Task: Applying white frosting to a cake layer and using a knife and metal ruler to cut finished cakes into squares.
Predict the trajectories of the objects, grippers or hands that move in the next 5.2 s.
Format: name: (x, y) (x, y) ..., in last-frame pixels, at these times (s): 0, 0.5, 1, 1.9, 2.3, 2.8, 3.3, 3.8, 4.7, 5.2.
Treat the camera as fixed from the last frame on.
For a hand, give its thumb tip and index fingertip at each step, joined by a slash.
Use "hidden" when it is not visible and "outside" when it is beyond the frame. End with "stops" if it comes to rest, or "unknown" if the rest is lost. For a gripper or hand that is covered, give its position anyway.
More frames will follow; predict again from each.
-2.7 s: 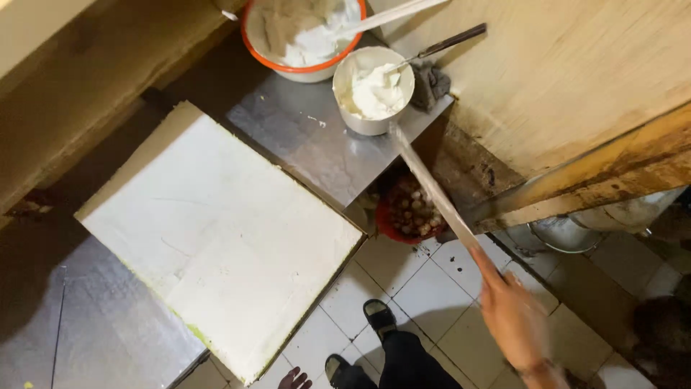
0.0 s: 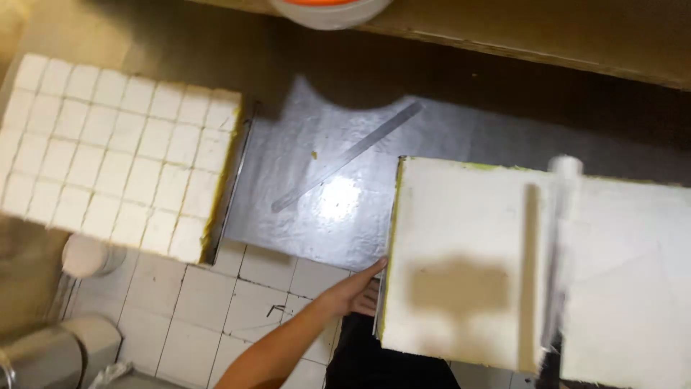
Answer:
long knife with black handle: hidden (446, 279) (534, 284) (553, 270) (484, 246) (436, 243) (429, 253) (421, 262) (457, 247) (457, 237)
metal ruler: (347, 157) (347, 157) (357, 156) (342, 200) (287, 272) (329, 366) (324, 362) (326, 361) (320, 336) (332, 319)
white frosted sheet cake on tray: (551, 272) (484, 268) stops
left hand: (381, 260)/(388, 291) (334, 232)/(337, 246) (320, 190)/(315, 179) (327, 254)/(305, 240) (288, 347)/(282, 332) outside/(320, 386) (332, 386)/(318, 379) (332, 387)/(318, 380) (327, 361)/(312, 355) (335, 344)/(322, 336)

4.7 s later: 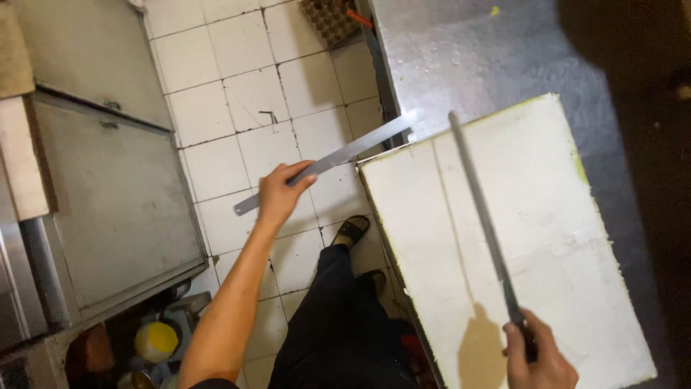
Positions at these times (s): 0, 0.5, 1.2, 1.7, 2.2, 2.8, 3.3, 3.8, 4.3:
long knife with black handle: (491, 238) (502, 232) (498, 219) (488, 227) (516, 243) (517, 240) (538, 229) (551, 244) (582, 306)
metal ruler: (328, 162) (350, 164) (356, 161) (351, 164) (359, 149) (389, 150) (390, 150) (382, 140) (391, 71)
left hand: (315, 179)/(309, 164) (335, 177)/(332, 163) (336, 179)/(333, 165) (336, 178)/(332, 162) (337, 162)/(338, 149) (361, 159)/(368, 149) (363, 161)/(368, 151) (352, 154)/(357, 146) (364, 88)/(371, 71)
right hand: (509, 329)/(520, 314) (514, 321)/(526, 308) (513, 304)/(523, 292) (513, 305)/(524, 290) (535, 334)/(545, 322) (535, 329)/(543, 319) (557, 310)/(572, 296) (576, 328)/(593, 313) (530, 383)/(545, 373)

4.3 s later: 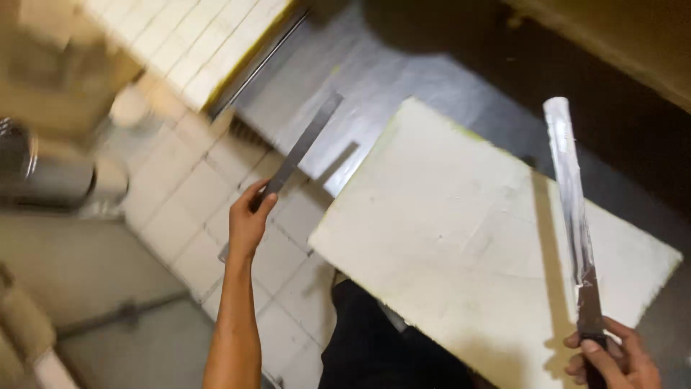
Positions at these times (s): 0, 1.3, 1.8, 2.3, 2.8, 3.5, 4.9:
long knife with black handle: (579, 238) (471, 221) (465, 217) (456, 210) (462, 231) (503, 284) (501, 278)
metal ruler: (286, 170) (401, 98) (400, 100) (398, 98) (415, 93) (453, 133) (456, 137)
left hand: (274, 195)/(272, 179) (393, 104)/(397, 91) (392, 105)/(397, 94) (393, 104)/(397, 92) (403, 96)/(410, 81) (439, 126)/(446, 122) (440, 128)/(445, 123)
right hand: (589, 340)/(597, 320) (424, 283)/(444, 279) (419, 279)/(440, 275) (412, 270)/(431, 265) (412, 297)/(433, 292) (448, 339)/(466, 338) (450, 334)/(465, 332)

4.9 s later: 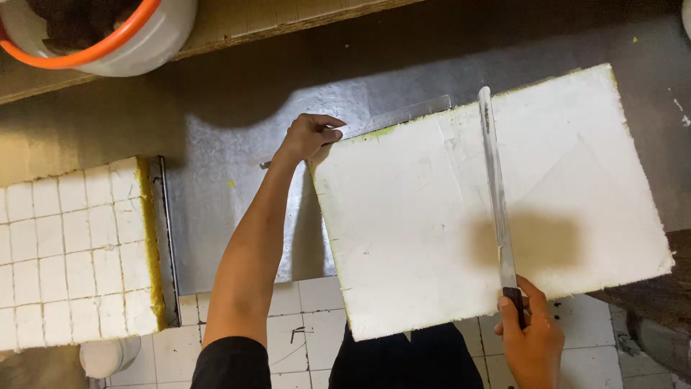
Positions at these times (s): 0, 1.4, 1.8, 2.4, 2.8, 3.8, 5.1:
long knife with black handle: (499, 211) (482, 193) (485, 199) (570, 198) (581, 198) (567, 189) (579, 240)
metal ruler: (360, 130) (359, 130) (361, 128) (416, 100) (419, 104) (424, 103) (283, 111)
left hand: (341, 136)/(341, 127) (337, 137)/(339, 128) (338, 135)/(339, 127) (404, 105)/(404, 97) (404, 109)/(406, 102) (401, 113)/(404, 105) (268, 136)/(267, 119)
right hand: (503, 298)/(513, 281) (501, 278)/(509, 256) (507, 281)/(514, 261) (578, 298)/(590, 280) (590, 296)/(602, 277) (583, 282)/(590, 263) (575, 335)/(588, 321)

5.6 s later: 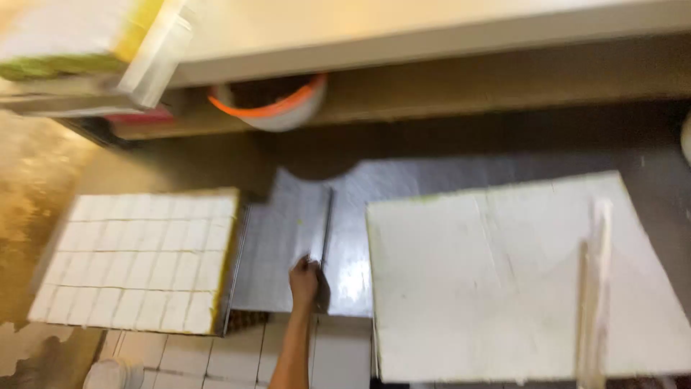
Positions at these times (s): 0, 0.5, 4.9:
long knife with black handle: (630, 332) (659, 351) hidden
metal ruler: (316, 243) (558, 317) hidden
white frosted sheet cake on tray: (524, 279) (524, 279) (585, 279)
left hand: (313, 262)/(312, 256) (569, 337)/(562, 328) (456, 306)/(465, 304)

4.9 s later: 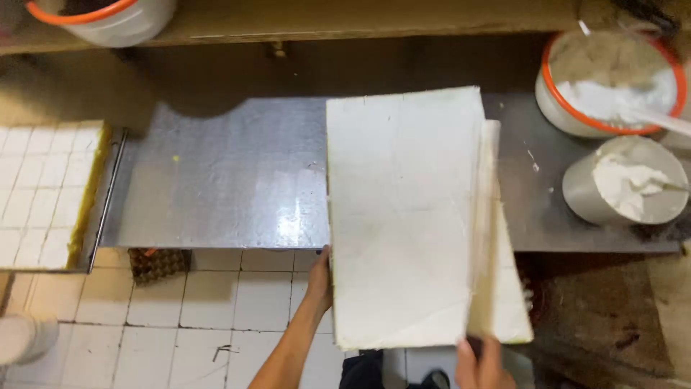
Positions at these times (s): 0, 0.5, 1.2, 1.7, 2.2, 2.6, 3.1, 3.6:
long knife with black handle: hidden (398, 164) (399, 163) (396, 171) (399, 226) (401, 283) outside hidden
white frosted sheet cake on tray: (419, 216) (441, 212) stops
left hand: (327, 247)/(341, 250) (359, 359)/(338, 312) (388, 355)/(354, 304) (379, 344)/(358, 303) (379, 333)/(357, 295) (378, 325)/(354, 289) (379, 323)/(355, 286) (412, 366)/(392, 331)

